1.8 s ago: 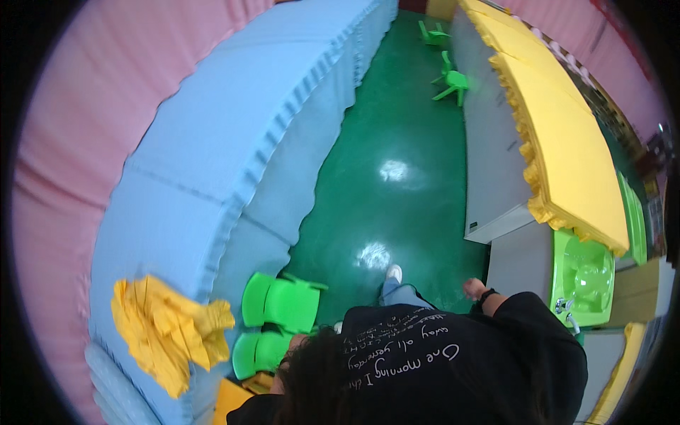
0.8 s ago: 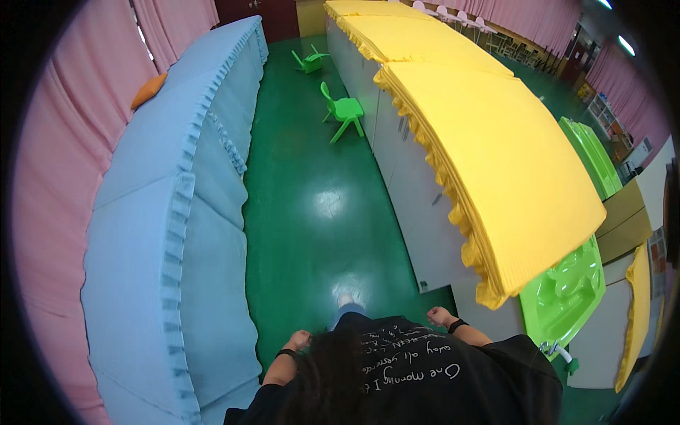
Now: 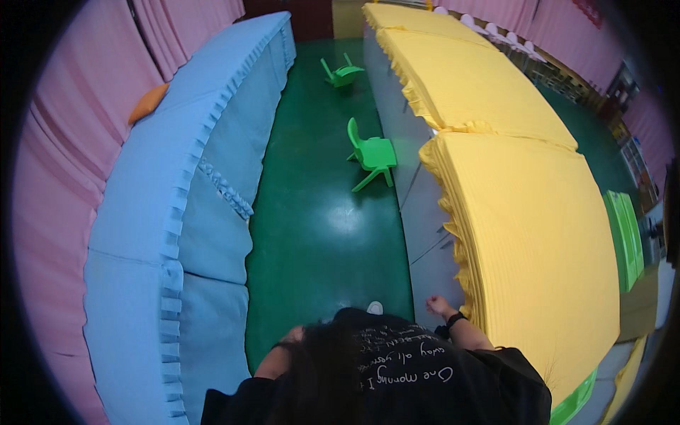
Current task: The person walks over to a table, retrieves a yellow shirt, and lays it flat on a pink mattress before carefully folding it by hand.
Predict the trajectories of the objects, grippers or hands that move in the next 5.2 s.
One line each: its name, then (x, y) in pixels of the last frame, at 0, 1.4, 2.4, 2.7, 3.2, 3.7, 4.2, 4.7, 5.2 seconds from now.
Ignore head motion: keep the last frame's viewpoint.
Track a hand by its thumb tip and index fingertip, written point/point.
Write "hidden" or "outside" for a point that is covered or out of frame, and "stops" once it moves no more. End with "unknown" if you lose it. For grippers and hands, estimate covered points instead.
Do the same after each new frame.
small green plastic chair: (373, 154) (367, 154) (370, 151) (343, 135) (300, 149) (286, 225) (281, 335) (288, 422) outside
left hand: (308, 331)/(308, 329) (290, 197)/(293, 199) (306, 187)/(307, 190) (316, 209)/(316, 212) (383, 254)/(383, 254) (400, 277)/(400, 274) (423, 328)/(419, 327) (422, 377)/(420, 375) outside
right hand: (425, 299)/(425, 301) (351, 147)/(359, 147) (373, 138)/(374, 137) (337, 118)/(340, 122) (290, 123)/(289, 129) (265, 208)/(264, 204) (257, 325)/(254, 318) (257, 416)/(251, 403) outside

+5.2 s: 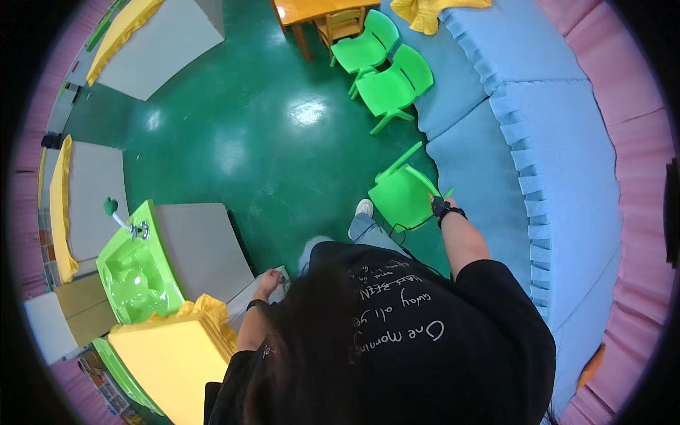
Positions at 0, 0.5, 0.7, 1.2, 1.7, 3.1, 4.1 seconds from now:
small green plastic chair: (406, 193) (414, 147) (413, 137) (424, 124) (429, 127) (441, 144) hidden
left hand: (280, 269)/(281, 269) (294, 186)/(296, 185) (295, 161)/(297, 162) (308, 140)/(308, 142) (341, 152)/(341, 155) (396, 156)/(396, 154) (444, 314)/(443, 309)
right hand: (433, 197)/(440, 205) (428, 160)/(433, 175) (426, 151)/(429, 165) (437, 130)/(443, 145) (465, 139)/(463, 140) (371, 312)/(370, 310) (337, 368)/(336, 364)

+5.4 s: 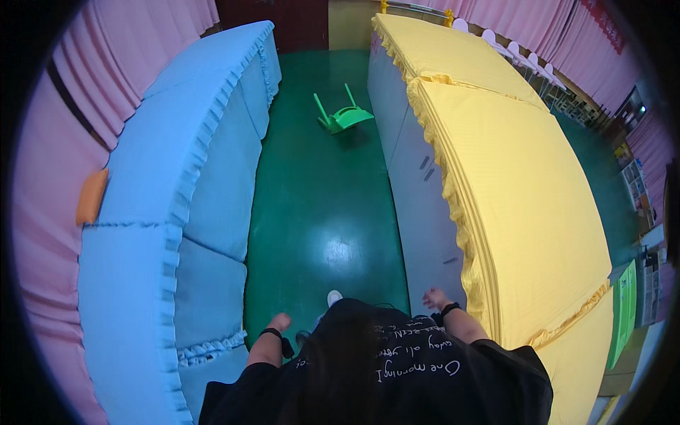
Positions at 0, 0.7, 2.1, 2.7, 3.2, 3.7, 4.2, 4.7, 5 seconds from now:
small green plastic chair: (345, 117) (345, 117) (345, 117) (359, 117) (349, 92) (336, 105) (292, 160) (283, 252) (285, 292)
left hand: (292, 319)/(289, 319) (314, 230)/(312, 233) (322, 140)/(323, 144) (318, 133)/(319, 137) (325, 132)/(325, 136) (366, 175)/(368, 178) (383, 219)/(383, 222) (402, 252)/(401, 250) (407, 289)/(406, 288)
right hand: (426, 292)/(426, 293) (414, 180)/(413, 183) (381, 127)/(383, 129) (373, 125)/(371, 128) (355, 77)/(357, 77) (339, 87)/(343, 85) (287, 132)/(291, 138) (264, 228)/(267, 223) (258, 285)/(264, 279)

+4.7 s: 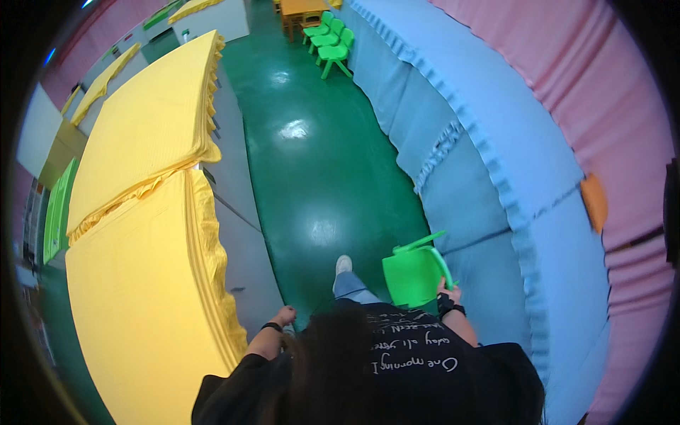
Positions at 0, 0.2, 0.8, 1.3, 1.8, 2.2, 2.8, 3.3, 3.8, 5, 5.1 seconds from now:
small green plastic chair: (415, 272) (396, 228) (357, 144) (334, 86) (330, 71) (333, 58) (332, 48) (331, 39) (340, 47) (353, 56) (352, 53)
left hand: (296, 311)/(298, 314) (283, 273)/(284, 274) (254, 199)/(257, 203) (258, 126)/(260, 130) (253, 104)/(253, 108) (254, 78)/(255, 82) (258, 52)/(259, 54) (270, 36)/(271, 38) (273, 37)/(275, 39) (288, 29)/(288, 32) (286, 30)/(286, 32)
right hand: (443, 281)/(443, 288) (425, 225)/(423, 233) (384, 146)/(394, 158) (357, 86)/(364, 94) (354, 71)/(349, 75) (355, 59)/(353, 63) (338, 53)/(338, 58) (332, 43)/(334, 48) (345, 50)/(347, 58) (374, 61)/(371, 63) (367, 57)/(363, 61)

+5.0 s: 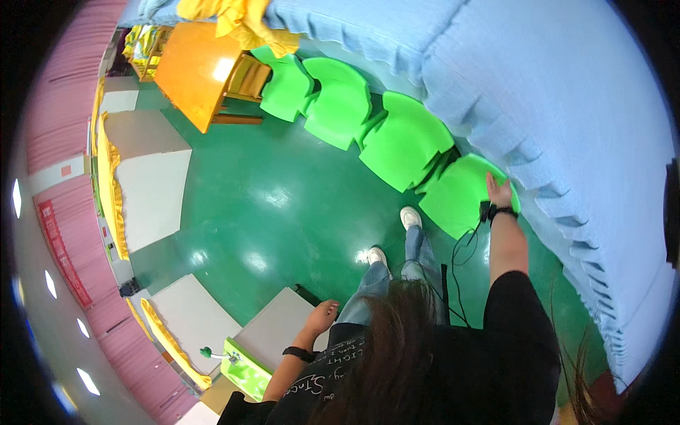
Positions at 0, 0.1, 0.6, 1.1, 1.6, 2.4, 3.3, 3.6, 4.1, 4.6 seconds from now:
yellow ruffled cloth: (239, 18) (239, 18) (239, 18) (239, 18) (239, 18) (239, 18) outside outside (105, 97) (128, 120)
left hand: (334, 308)/(337, 305) (332, 309)/(335, 305) (329, 303)/(331, 296) (347, 334)/(353, 332) (340, 317)/(343, 316) (257, 249)/(262, 247) (244, 248)/(250, 248) (253, 255)/(260, 257) (211, 231)/(216, 231) (212, 224)/(217, 226)
right hand: (508, 177)/(496, 173) (495, 183)/(483, 180) (437, 215)/(440, 210) (372, 202)/(376, 195) (281, 212)/(283, 209) outside outside outside (110, 64)/(109, 49) (127, 88)/(125, 79)

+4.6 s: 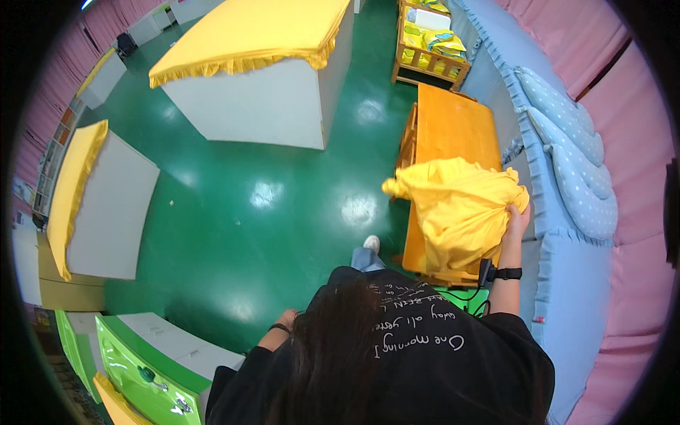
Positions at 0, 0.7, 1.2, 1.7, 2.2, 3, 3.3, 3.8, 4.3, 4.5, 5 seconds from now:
yellow ruffled cloth: (462, 209) (448, 142) (432, 86) (425, 64) (443, 88) (483, 160) (486, 191) (465, 165) (427, 92) (419, 76) (426, 65)
left hand: (301, 315)/(300, 318) (319, 176)/(320, 174) (339, 84)/(330, 78) (330, 60)/(322, 63) (331, 44)/(328, 47) (347, 64)/(348, 67) (343, 88)/(344, 92) (336, 73)/(338, 75) (341, 61)/(345, 64) (340, 58)/(337, 62) (330, 48)/(328, 51)
right hand: (510, 206)/(519, 192) (476, 136)/(482, 128) (462, 77)/(466, 70) (456, 61)/(458, 55) (470, 90)/(476, 88) (512, 173)/(520, 171) (510, 204)/(519, 202) (493, 171)/(503, 169) (460, 93)/(464, 93) (454, 78)/(455, 78) (448, 61)/(448, 62)

